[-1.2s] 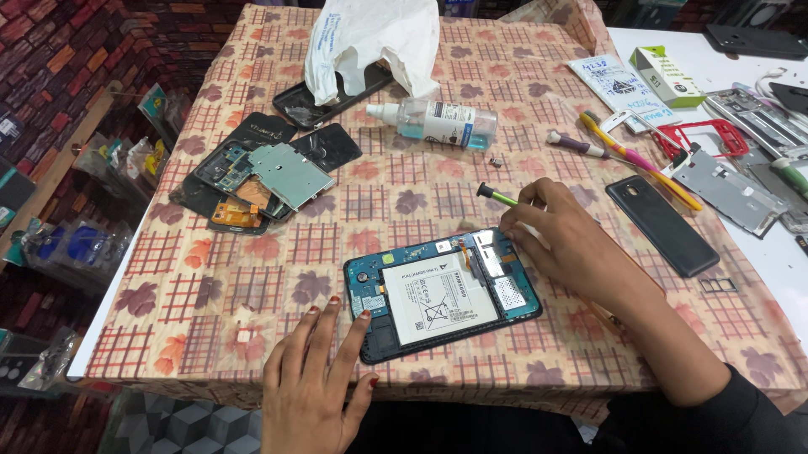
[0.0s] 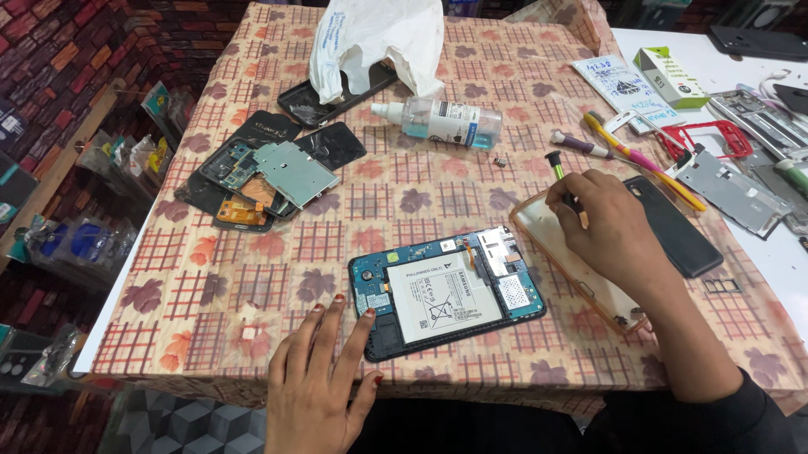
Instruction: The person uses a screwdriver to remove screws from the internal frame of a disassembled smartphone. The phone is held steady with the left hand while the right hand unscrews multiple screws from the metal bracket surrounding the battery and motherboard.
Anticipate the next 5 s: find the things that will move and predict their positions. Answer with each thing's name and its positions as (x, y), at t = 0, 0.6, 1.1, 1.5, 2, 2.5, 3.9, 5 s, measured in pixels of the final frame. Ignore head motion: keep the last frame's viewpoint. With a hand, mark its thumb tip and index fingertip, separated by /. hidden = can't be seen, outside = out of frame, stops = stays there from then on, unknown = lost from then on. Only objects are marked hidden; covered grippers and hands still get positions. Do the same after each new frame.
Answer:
green and black precision screwdriver: (564, 184) (554, 187) (543, 193) (543, 193) (537, 207) (542, 201) (547, 201) (584, 215)
left hand: (376, 371)/(365, 315) (374, 371)/(365, 315) (374, 370)/(365, 315) (374, 371)/(365, 316) (374, 371)/(365, 316) (375, 371)/(366, 316) (555, 353)/(512, 282) (550, 346)/(511, 284)
right hand: (558, 212)/(555, 202) (547, 199)/(590, 136) (536, 204)/(576, 151) (534, 205)/(575, 154) (526, 218)/(571, 175) (534, 221)/(566, 169) (540, 216)/(572, 161) (554, 206)/(593, 152)

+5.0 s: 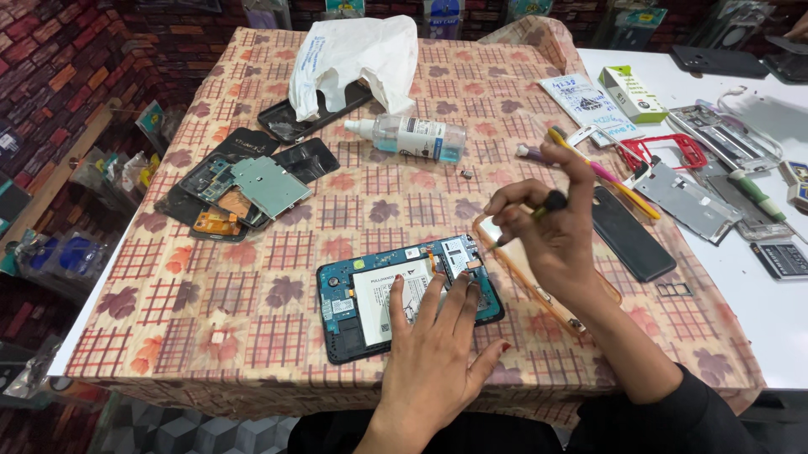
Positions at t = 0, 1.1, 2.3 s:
green and black precision screwdriver: (530, 219) (500, 247) (538, 208)
left hand: (504, 344)/(469, 286) (502, 344)/(468, 287) (440, 354)/(434, 313)
right hand: (504, 212)/(534, 161) (494, 257)/(479, 240) (533, 225)/(540, 213)

